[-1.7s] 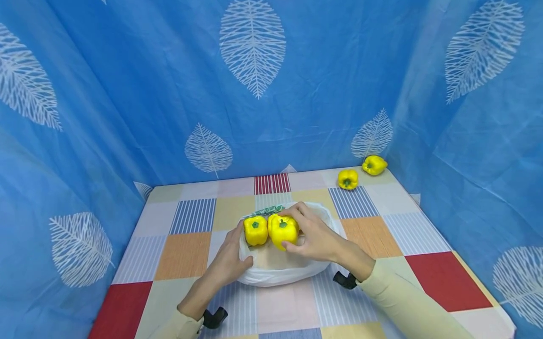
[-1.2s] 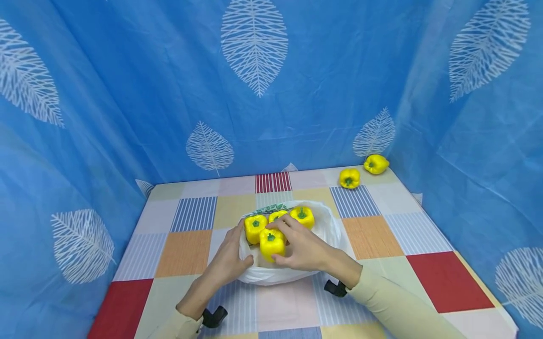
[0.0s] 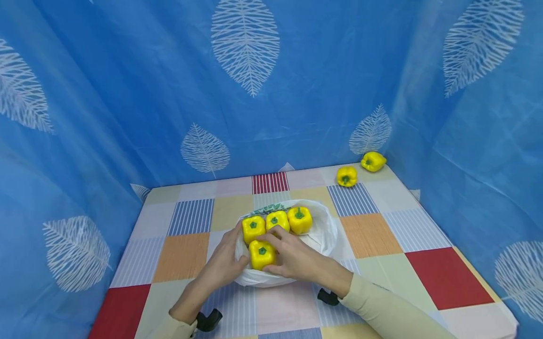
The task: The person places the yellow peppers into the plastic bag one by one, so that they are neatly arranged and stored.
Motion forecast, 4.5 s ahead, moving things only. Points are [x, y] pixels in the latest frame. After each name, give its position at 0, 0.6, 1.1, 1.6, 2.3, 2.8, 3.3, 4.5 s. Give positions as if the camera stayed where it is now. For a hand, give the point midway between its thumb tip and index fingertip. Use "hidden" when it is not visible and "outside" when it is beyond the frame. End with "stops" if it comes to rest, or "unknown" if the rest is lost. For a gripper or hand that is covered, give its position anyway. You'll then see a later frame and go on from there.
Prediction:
right hand: [261, 256] [262, 255] [283, 225] [312, 193] [339, 177] [342, 176] [343, 176] [346, 179]

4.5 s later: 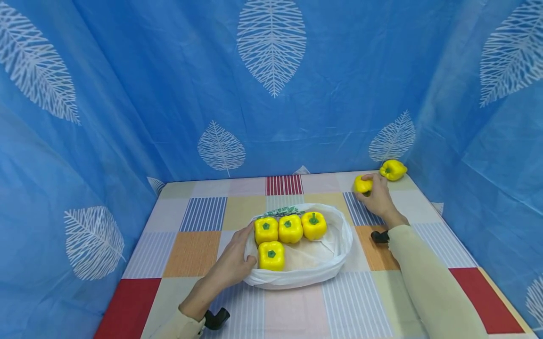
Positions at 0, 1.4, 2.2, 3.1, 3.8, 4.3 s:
yellow bell pepper: [363, 185] [368, 192] [368, 193] [369, 197] [357, 206] [343, 215]
right hand: [365, 186] [365, 190] [367, 191] [370, 198] [359, 209] [343, 219]

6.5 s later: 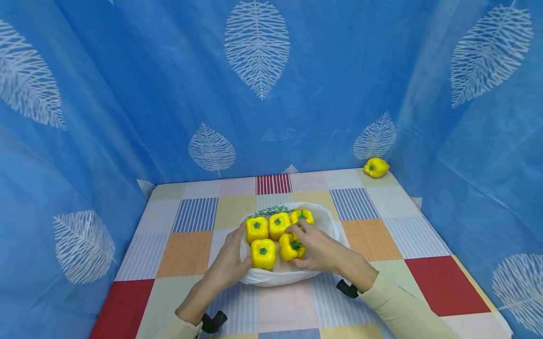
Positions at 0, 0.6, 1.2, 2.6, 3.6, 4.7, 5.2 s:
yellow bell pepper: [377, 168] [377, 168] [377, 168] [377, 168] [372, 168] [367, 172] [366, 173]
right hand: [291, 250] [286, 252] [287, 250] [372, 172] [378, 166] [375, 172] [371, 172]

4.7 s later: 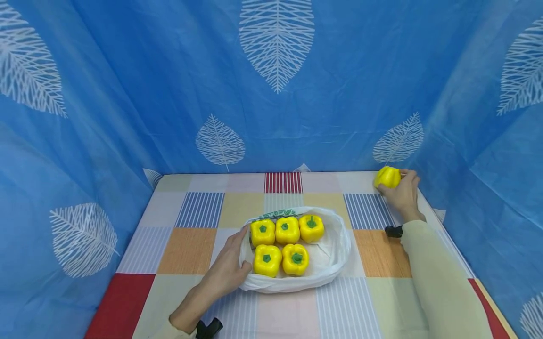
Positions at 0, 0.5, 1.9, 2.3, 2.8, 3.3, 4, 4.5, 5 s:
yellow bell pepper: [388, 178] [387, 181] [365, 204] [360, 206] [346, 214] [337, 231] [332, 245] [329, 251] [327, 255]
right hand: [396, 178] [391, 179] [370, 203] [365, 203] [352, 210] [337, 227] [332, 242] [327, 248] [324, 251]

